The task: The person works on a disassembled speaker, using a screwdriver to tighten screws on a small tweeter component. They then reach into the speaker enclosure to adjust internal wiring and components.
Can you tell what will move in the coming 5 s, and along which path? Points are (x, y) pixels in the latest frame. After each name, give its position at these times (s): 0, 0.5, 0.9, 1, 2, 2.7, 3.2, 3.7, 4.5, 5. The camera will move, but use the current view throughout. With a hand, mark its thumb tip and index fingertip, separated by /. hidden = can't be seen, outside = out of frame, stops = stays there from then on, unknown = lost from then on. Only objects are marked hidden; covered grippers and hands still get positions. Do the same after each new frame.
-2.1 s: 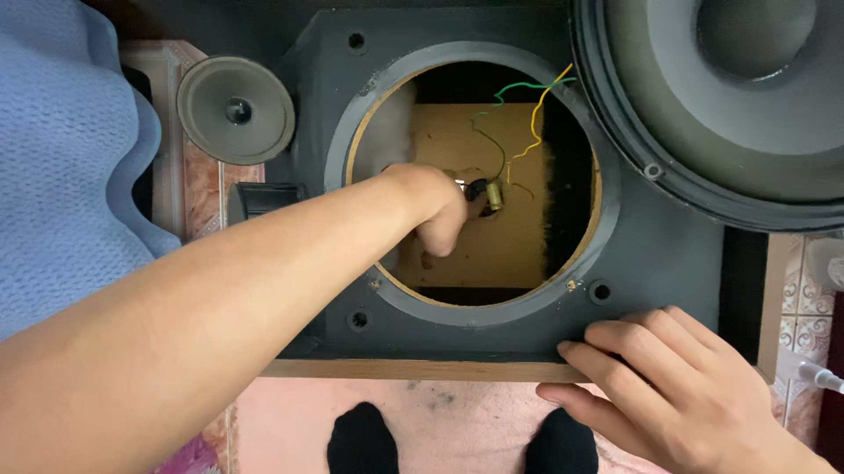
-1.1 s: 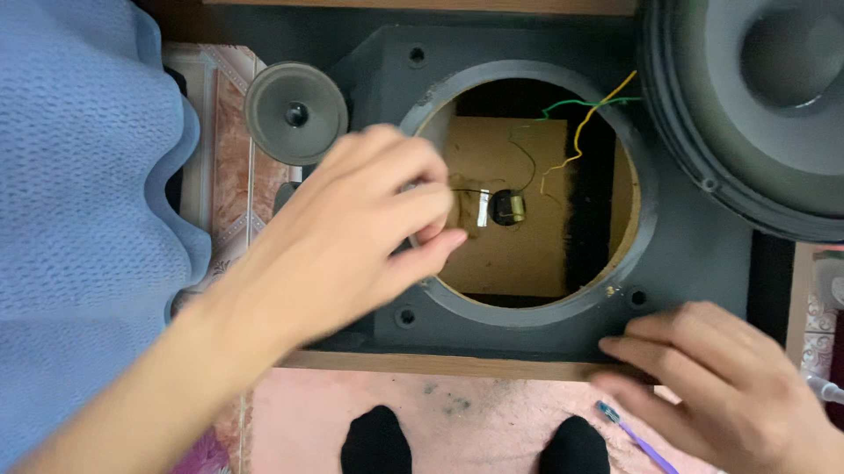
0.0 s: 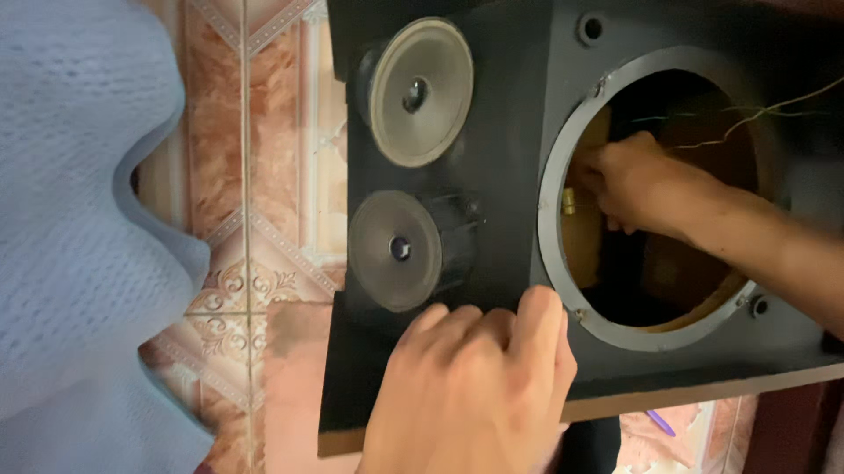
left hand: (532, 318)/(522, 361) (531, 307)/(512, 359) (545, 312)/(509, 356) (543, 310)/(507, 359) (547, 309)/(520, 346) (545, 324)/(536, 337) (498, 297)/(489, 297) (481, 287)/(416, 189) (448, 294)/(415, 199) (475, 296)/(421, 212)
right hand: (601, 189)/(585, 209) (606, 196)/(599, 212) (613, 206)/(597, 204) (612, 210)/(599, 207) (596, 199)/(594, 213) (656, 260)/(599, 266) (771, 374)/(743, 323) (765, 375)/(753, 330) (766, 364)/(758, 325) (777, 364)/(769, 322)

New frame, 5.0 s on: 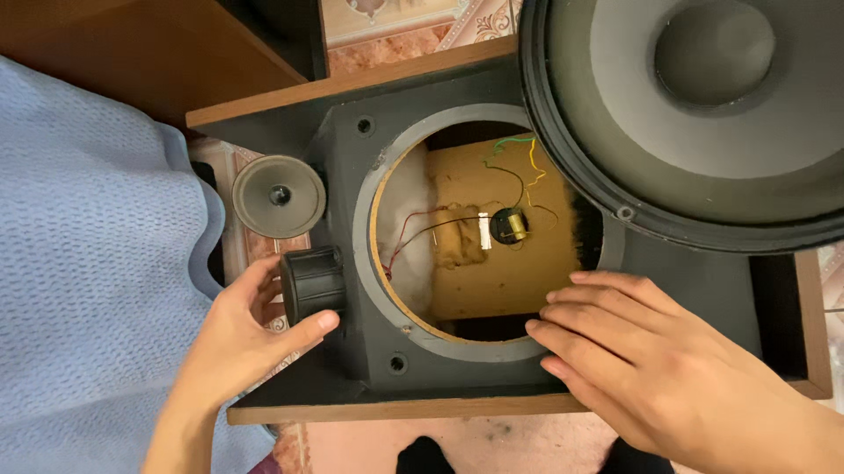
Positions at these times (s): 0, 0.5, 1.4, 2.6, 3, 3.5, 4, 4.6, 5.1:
left hand: (332, 325)/(315, 269) (336, 329)/(317, 265) (302, 327)/(284, 264) (297, 324)/(285, 268) (297, 324)/(283, 272) (292, 332)/(271, 265) (295, 331)/(279, 273) (296, 345)/(277, 277) (299, 340)/(280, 271)

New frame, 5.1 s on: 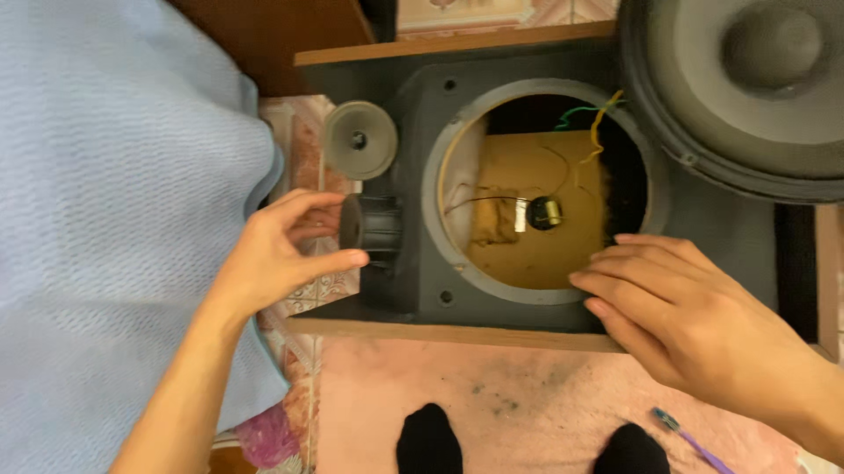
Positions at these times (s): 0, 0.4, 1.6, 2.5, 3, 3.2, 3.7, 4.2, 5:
black-handled screwdriver: (709, 389) (709, 389) (709, 389) (709, 389) (709, 389) (709, 389) (709, 389) (709, 389) (703, 356)
left hand: (362, 266)/(349, 207) (352, 268)/(350, 202) (357, 265)/(351, 204) (368, 116)/(353, 116) (358, 115)/(360, 116) (351, 103)/(356, 114) (329, 98)/(354, 121) (302, 153)/(293, 142) (294, 255)/(266, 294)
right hand: (594, 320)/(578, 285) (570, 249)/(475, 216) (458, 182)/(444, 186) (413, 156)/(418, 153) (399, 152)/(406, 143) (403, 148)/(408, 141) (406, 150)/(411, 139) (473, 209)/(454, 193) (690, 375)/(720, 356)

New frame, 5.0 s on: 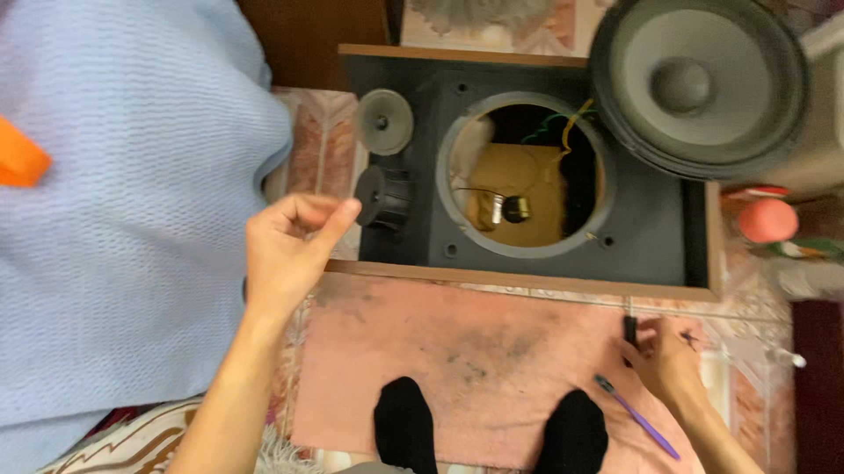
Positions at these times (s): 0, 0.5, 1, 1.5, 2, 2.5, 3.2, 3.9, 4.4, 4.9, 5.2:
black-handled screwdriver: (630, 334) (742, 360) (588, 272) (346, 133) (339, 140) (342, 157) (339, 163) stops
left hand: (343, 203)/(317, 232) (379, 198)/(347, 182) (377, 202)/(349, 172) (371, 203)/(353, 180) (364, 199)/(350, 178) (332, 174)/(312, 131) (316, 155)/(307, 173) (326, 138)/(297, 191) (313, 142)/(285, 190) (332, 153)/(297, 175) (327, 135)/(298, 193)
right hand: (620, 350)/(642, 335) (738, 361)/(722, 368) (537, 164)/(543, 137) (320, 147)/(348, 127) (323, 159)/(349, 146) (332, 174)/(348, 158) (346, 174)/(351, 183) (336, 190)/(344, 171) (335, 198)/(333, 175) (345, 179)/(359, 172) (334, 201)/(338, 161)

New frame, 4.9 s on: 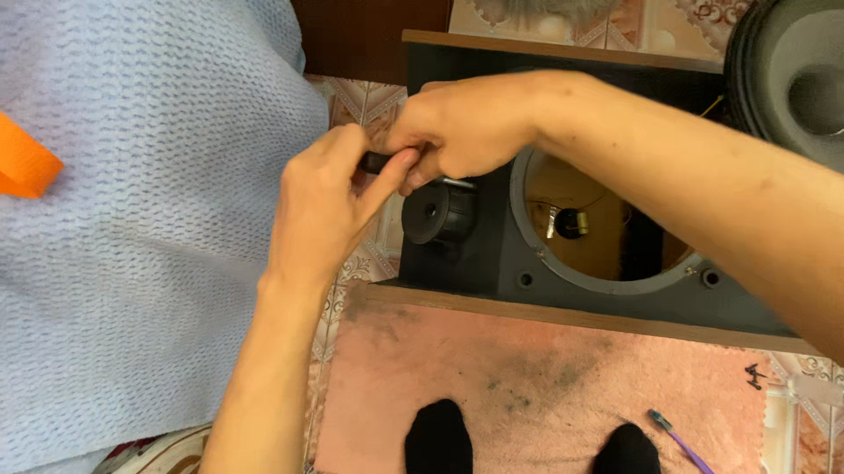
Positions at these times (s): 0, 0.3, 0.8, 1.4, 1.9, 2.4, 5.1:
black-handled screwdriver: (404, 170) (403, 170) (406, 173) (404, 173) (397, 171) (401, 163) (340, 249)
left hand: (409, 160)/(363, 184) (400, 135)/(357, 204) (397, 143)/(348, 201) (400, 161)/(351, 183) (380, 169)/(371, 166) (381, 129)/(348, 195) (312, 283)/(298, 254)
right hand: (414, 189)/(433, 181) (399, 214)/(409, 168) (398, 212)/(409, 176) (406, 187)/(409, 186) (403, 193)/(408, 189) (398, 201)/(431, 164) (760, 387)/(819, 423)

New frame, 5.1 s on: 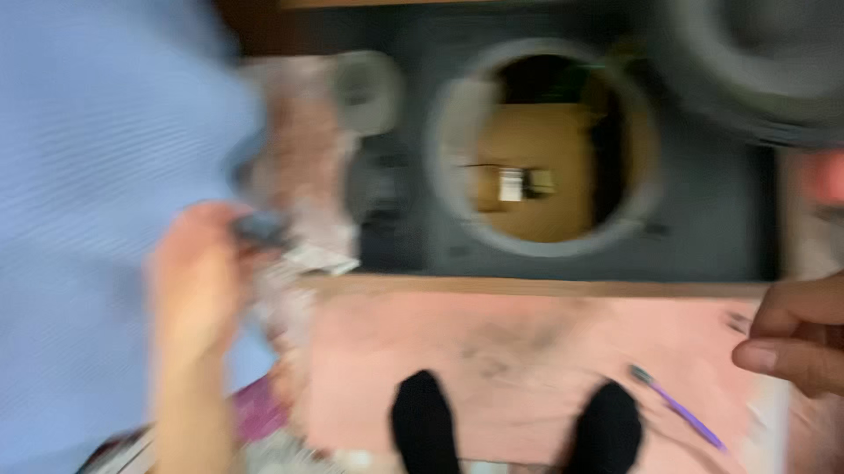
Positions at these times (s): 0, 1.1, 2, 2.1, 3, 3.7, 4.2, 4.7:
black-handled screwdriver: (262, 229) (258, 226) (265, 226) (265, 226) (246, 228) (243, 230) (240, 225) (240, 235)
left hand: (235, 268)/(216, 239) (244, 222)/(252, 201) (255, 224)/(276, 222) (254, 224)/(276, 218) (258, 228)/(272, 220) (268, 227)/(274, 224) (279, 241)/(284, 248) (270, 244)/(278, 248)
right hand: (689, 327)/(747, 357) (239, 229)/(235, 228) (242, 235)/(237, 229) (240, 239)/(238, 227) (241, 247)/(251, 248) (254, 248)/(253, 247) (215, 267)/(245, 253) (247, 250)/(252, 257)

